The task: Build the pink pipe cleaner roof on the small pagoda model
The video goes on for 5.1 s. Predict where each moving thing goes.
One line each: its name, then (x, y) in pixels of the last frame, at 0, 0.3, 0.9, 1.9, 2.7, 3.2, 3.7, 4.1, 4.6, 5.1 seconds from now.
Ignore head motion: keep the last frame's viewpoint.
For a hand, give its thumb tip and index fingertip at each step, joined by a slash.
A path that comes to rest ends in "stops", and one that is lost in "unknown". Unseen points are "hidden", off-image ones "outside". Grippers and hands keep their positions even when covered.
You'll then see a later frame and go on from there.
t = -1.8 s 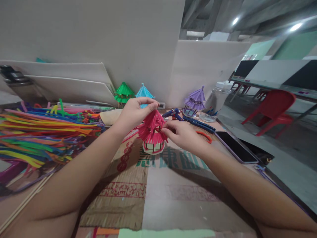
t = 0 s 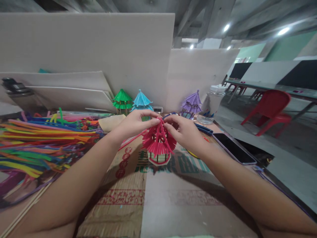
pink pipe cleaner pagoda model: (159, 141) (159, 142) (159, 142) (149, 139) (141, 136) (142, 139) (147, 143) stops
scissors with yellow and red handles: (194, 151) (194, 151) (194, 151) (187, 141) (203, 124) (195, 148) (189, 150) stops
left hand: (162, 121)/(161, 120) (162, 120)/(161, 121) (161, 119)/(161, 118) (155, 109)/(155, 113) (146, 106)/(146, 111) (150, 109)/(151, 114) (159, 114)/(158, 120) stops
right hand: (164, 124)/(161, 124) (165, 124)/(162, 124) (165, 124)/(163, 124) (187, 143)/(182, 135) (200, 131)/(191, 123) (190, 163)/(184, 150) (185, 165)/(178, 152) (184, 163)/(179, 154) (183, 159)/(179, 152) (183, 162)/(179, 153)

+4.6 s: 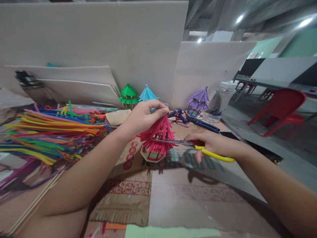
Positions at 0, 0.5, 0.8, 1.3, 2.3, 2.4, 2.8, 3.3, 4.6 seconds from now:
pink pipe cleaner pagoda model: (157, 138) (158, 139) (158, 138) (158, 138) (159, 138) (159, 138) (160, 138) (160, 138) (157, 131)
left hand: (170, 109)/(167, 115) (170, 109)/(167, 115) (169, 109)/(167, 115) (170, 110)/(168, 116) (173, 113)/(170, 118) (174, 116)/(171, 118) (173, 121)/(172, 120) (173, 121)/(172, 119) (150, 96)/(147, 107)

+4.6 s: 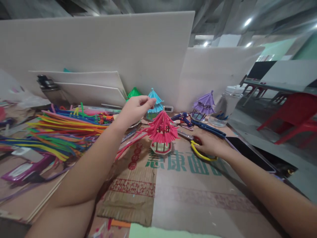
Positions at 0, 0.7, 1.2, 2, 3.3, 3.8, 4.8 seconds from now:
long pink pipe cleaner: hidden hidden hidden (157, 83) (234, 91) (242, 115) (204, 170)
left hand: (157, 100)/(153, 110) (142, 129)/(139, 132) unknown

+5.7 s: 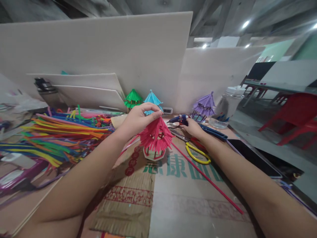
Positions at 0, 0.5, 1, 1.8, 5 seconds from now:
pink pipe cleaner pagoda model: (156, 138) (159, 136) (155, 134) (155, 136) (167, 135)
blue hot glue gun: (180, 120) (201, 104) (217, 111) (183, 131) hidden
left hand: (162, 113)/(160, 116) (160, 110)/(157, 115) (156, 108)/(153, 113) (157, 110)/(154, 114) (222, 142)/(222, 138)
right hand: (181, 126)/(183, 123) (191, 110)/(189, 114) (199, 117)/(201, 121) (176, 140)/(177, 127) unknown

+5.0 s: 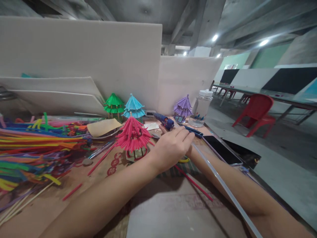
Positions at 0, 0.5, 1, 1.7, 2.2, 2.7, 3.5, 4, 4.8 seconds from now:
blue hot glue gun: hidden hidden (168, 117) (170, 116) (173, 113) (169, 120) (166, 130) (166, 128) (176, 110)
long translucent glue stick: (220, 180) (218, 179) (203, 161) (202, 161) (200, 161) (218, 164) (208, 166) (209, 166) (233, 128)
left hand: (189, 140)/(191, 136) (189, 139)/(191, 135) (192, 147)/(199, 139) (195, 148)/(201, 142) (192, 146)/(198, 141) (179, 133)/(184, 117) (170, 129)/(176, 127) (170, 128)/(175, 124) (121, 99)/(122, 95)

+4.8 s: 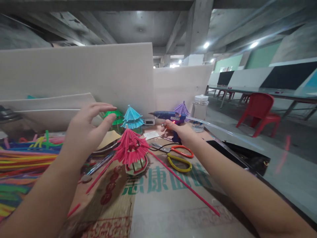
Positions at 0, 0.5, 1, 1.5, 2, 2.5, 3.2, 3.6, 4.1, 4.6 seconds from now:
blue hot glue gun: (170, 119) (164, 128) (156, 139) (154, 142) (155, 142) (154, 143) (155, 142) (155, 142) (155, 140) (156, 138)
long translucent glue stick: (228, 134) (221, 136) (204, 139) (205, 143) (207, 143) (207, 144) (208, 145) (207, 145) (208, 145) (210, 148)
left hand: (115, 114)/(116, 110) (124, 121)/(127, 122) (130, 126)/(133, 127) (130, 126)/(132, 128) (131, 126)/(133, 128) (131, 127)/(133, 128) stops
right hand: (164, 121)/(163, 127) (155, 132)/(163, 144) (147, 146)/(148, 141) (144, 151)/(151, 146) (146, 152)/(151, 145) (144, 154)/(151, 146) (145, 152)/(151, 145) (145, 152)/(153, 144) (145, 151)/(153, 143) (146, 149)/(154, 140)

